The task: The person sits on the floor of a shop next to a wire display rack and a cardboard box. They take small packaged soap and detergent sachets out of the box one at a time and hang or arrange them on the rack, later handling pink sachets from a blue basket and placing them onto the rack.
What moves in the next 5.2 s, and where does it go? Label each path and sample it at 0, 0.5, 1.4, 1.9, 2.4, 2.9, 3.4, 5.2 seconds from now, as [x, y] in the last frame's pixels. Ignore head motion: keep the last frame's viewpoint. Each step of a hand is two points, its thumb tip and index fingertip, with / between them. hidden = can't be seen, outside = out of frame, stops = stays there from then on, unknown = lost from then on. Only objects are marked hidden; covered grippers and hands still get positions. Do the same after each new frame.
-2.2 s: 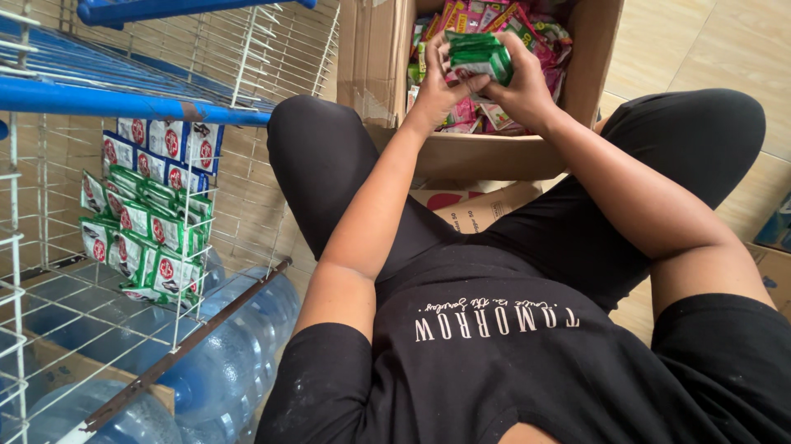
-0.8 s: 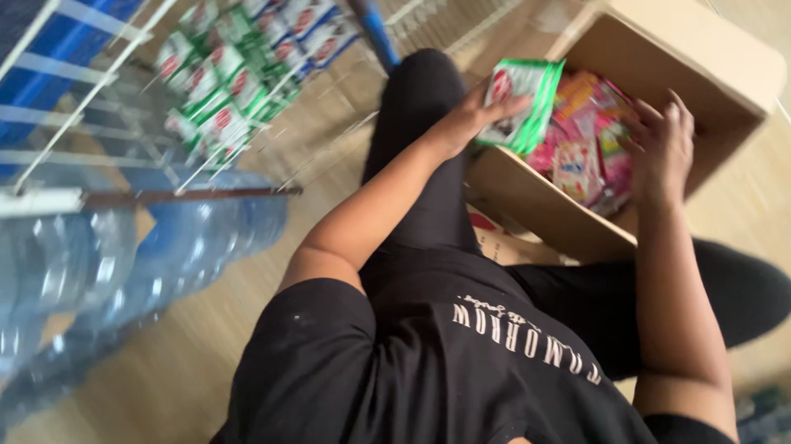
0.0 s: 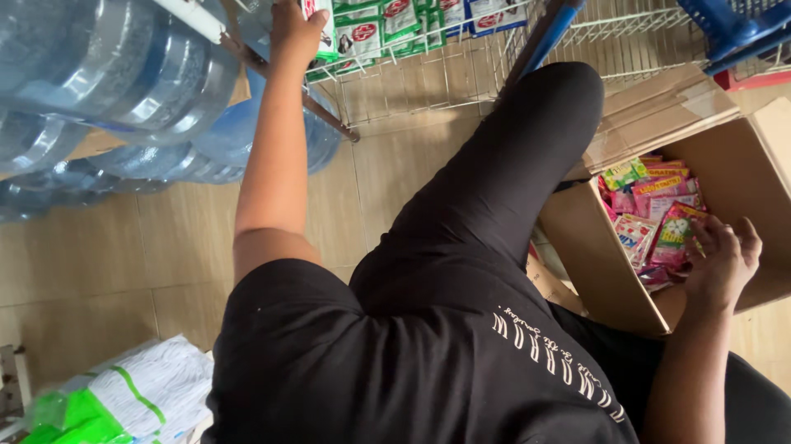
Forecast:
stack of green and white sachets: [319, 27] [312, 30] [296, 36] stops
blue plastic basket: [742, 27] [742, 27] [742, 27] [742, 27] [742, 27] [742, 27] [742, 27] outside
left hand: [327, 4]/outside [312, 17]/outside [611, 199]/[628, 197] [656, 206]/[654, 207] [640, 194]/[646, 195] [632, 193]/[634, 193] [625, 182]/[628, 182] [631, 168]/[639, 168]
right hand: [725, 227]/[748, 212] [709, 226]/[732, 211] [680, 228]/[701, 214] [656, 232]/[677, 216] [622, 225]/[636, 213] [613, 231]/[624, 218] [619, 244]/[629, 242] [736, 4]/[695, 4]

